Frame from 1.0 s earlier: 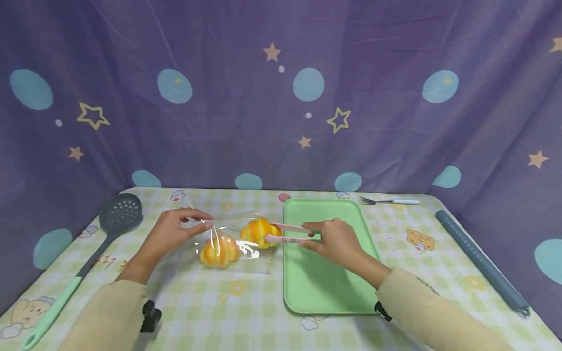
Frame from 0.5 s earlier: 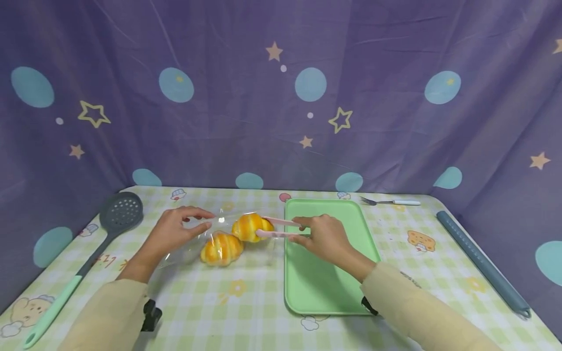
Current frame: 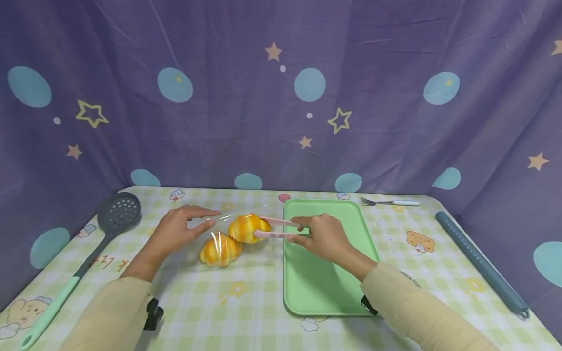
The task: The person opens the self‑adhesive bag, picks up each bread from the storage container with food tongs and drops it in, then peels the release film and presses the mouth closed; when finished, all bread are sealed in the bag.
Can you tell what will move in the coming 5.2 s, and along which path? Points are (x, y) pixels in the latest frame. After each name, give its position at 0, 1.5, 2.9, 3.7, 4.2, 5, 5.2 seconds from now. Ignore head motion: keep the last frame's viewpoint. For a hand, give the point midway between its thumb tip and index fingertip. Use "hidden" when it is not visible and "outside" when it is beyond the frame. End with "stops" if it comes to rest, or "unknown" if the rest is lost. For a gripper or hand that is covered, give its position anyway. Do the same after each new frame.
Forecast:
pink-tipped food tongs: (289, 230) (293, 233) (281, 229) (268, 219) (266, 222) (295, 224) (305, 223)
yellow striped croissant: (249, 229) (256, 235) (243, 225) (237, 215) stops
left hand: (211, 219) (218, 214) (223, 218) (225, 213) stops
right hand: (282, 232) (285, 234) (271, 231) (260, 220) (257, 222) (286, 226) (297, 224)

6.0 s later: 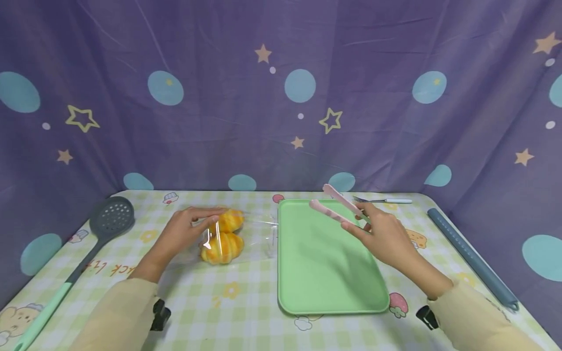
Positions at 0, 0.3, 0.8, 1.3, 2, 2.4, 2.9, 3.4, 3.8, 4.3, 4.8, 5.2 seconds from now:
pink-tipped food tongs: (346, 213) (368, 216) (395, 232) (404, 249) (404, 260) (403, 261) (403, 262) stops
right hand: (342, 215) (362, 222) (389, 235) (394, 251) (392, 258) (392, 255) (391, 248) (358, 231) (312, 230) (271, 234) (251, 239) (249, 242)

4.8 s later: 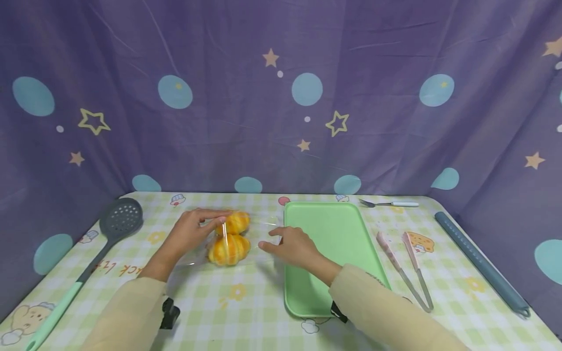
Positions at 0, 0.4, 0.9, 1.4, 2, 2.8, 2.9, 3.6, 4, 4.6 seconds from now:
yellow striped croissant: (235, 223) (235, 223) (235, 223) (235, 223) (235, 223) (235, 223) (235, 223) (235, 223) (235, 223) (247, 227)
yellow striped croissant: (229, 251) (229, 251) (229, 251) (229, 251) (229, 251) (229, 251) (229, 251) (229, 251) (229, 251) (249, 252)
clear self-adhesive plastic bag: (233, 238) (232, 239) (232, 239) (232, 242) (235, 241) (244, 242) (244, 241) (247, 241) (247, 241) (242, 240)
left hand: (222, 216) (223, 217) (223, 216) (228, 222) (252, 208) (258, 209) (258, 208) (258, 211) (256, 218) (252, 208)
right hand: (258, 240) (255, 244) (253, 249) (251, 264) (251, 268) (251, 269) (252, 269) (251, 270) (252, 269) (259, 256)

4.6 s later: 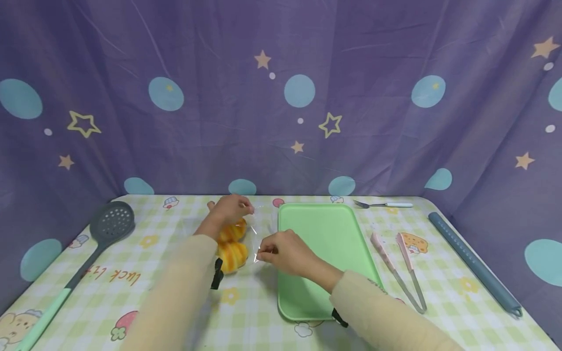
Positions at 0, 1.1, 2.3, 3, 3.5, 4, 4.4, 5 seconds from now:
yellow striped croissant: (233, 231) (215, 223) (209, 235) (212, 234) (212, 247) (212, 247) (210, 248) (210, 254)
yellow striped croissant: (232, 256) (237, 244) (236, 217) (239, 219) (239, 232) (241, 233) (239, 234) (239, 240)
clear self-adhesive plastic bag: (235, 243) (229, 233) (236, 214) (236, 214) (236, 222) stops
thin translucent release film strip: hidden (256, 184) (236, 171) (234, 166) (234, 179) (238, 180) (234, 177) (233, 184)
left hand: (246, 210) (217, 186) (192, 189) (187, 186) (186, 199) (189, 199) (185, 200) (183, 205)
right hand: (252, 259) (265, 227) (266, 194) (275, 169) (270, 189) (266, 203) (267, 197) (266, 202)

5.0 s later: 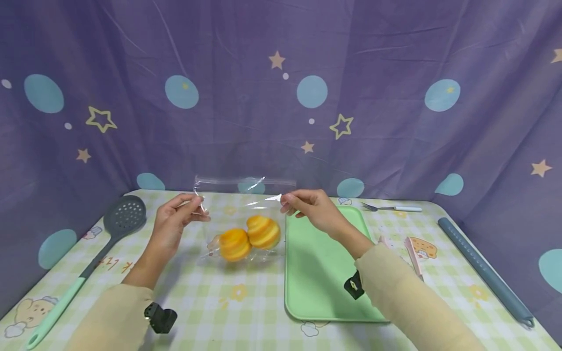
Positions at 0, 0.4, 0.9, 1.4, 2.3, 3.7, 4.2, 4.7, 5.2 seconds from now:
yellow striped croissant: (263, 232) (263, 232) (264, 233) (265, 234) (265, 242) stops
thin translucent release film strip: (245, 182) (243, 179) (243, 179) (242, 179) hidden hidden hidden (233, 184) (243, 181)
left hand: (195, 200) (195, 199) (194, 192) (199, 189) (208, 190) (210, 187) (212, 188) (213, 187) (208, 185)
right hand: (276, 200) (277, 199) (278, 194) (241, 183) (206, 187) (212, 184) (215, 183) (223, 178) (245, 175)

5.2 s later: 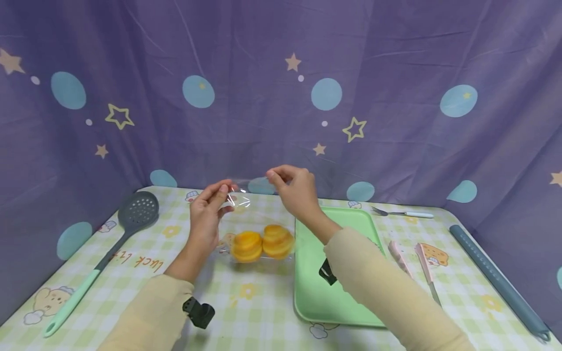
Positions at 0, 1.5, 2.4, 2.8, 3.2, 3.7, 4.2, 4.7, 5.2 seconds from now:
yellow striped croissant: (247, 247) (245, 245) (244, 244) (245, 243) (245, 243) (245, 242) (246, 243) (243, 233) (240, 230)
yellow striped croissant: (278, 241) (275, 236) (275, 234) (274, 234) (274, 233) (274, 233) (276, 234) (269, 218) (267, 219)
clear self-adhesive plastic bag: (261, 224) (259, 223) (258, 222) (258, 221) (257, 220) (257, 220) (260, 220) (254, 211) (256, 209)
thin translucent release film strip: (257, 180) (295, 183) (315, 185) (322, 185) (332, 185) (349, 185) (364, 183) (368, 214) (326, 261)
left hand: (223, 184) (216, 185) (214, 183) (213, 182) (213, 181) (212, 181) (217, 179) (211, 170) (216, 167)
right hand: (260, 174) (311, 180) (348, 184) (359, 183) (371, 184) (391, 184) (404, 177) (369, 194) (310, 237)

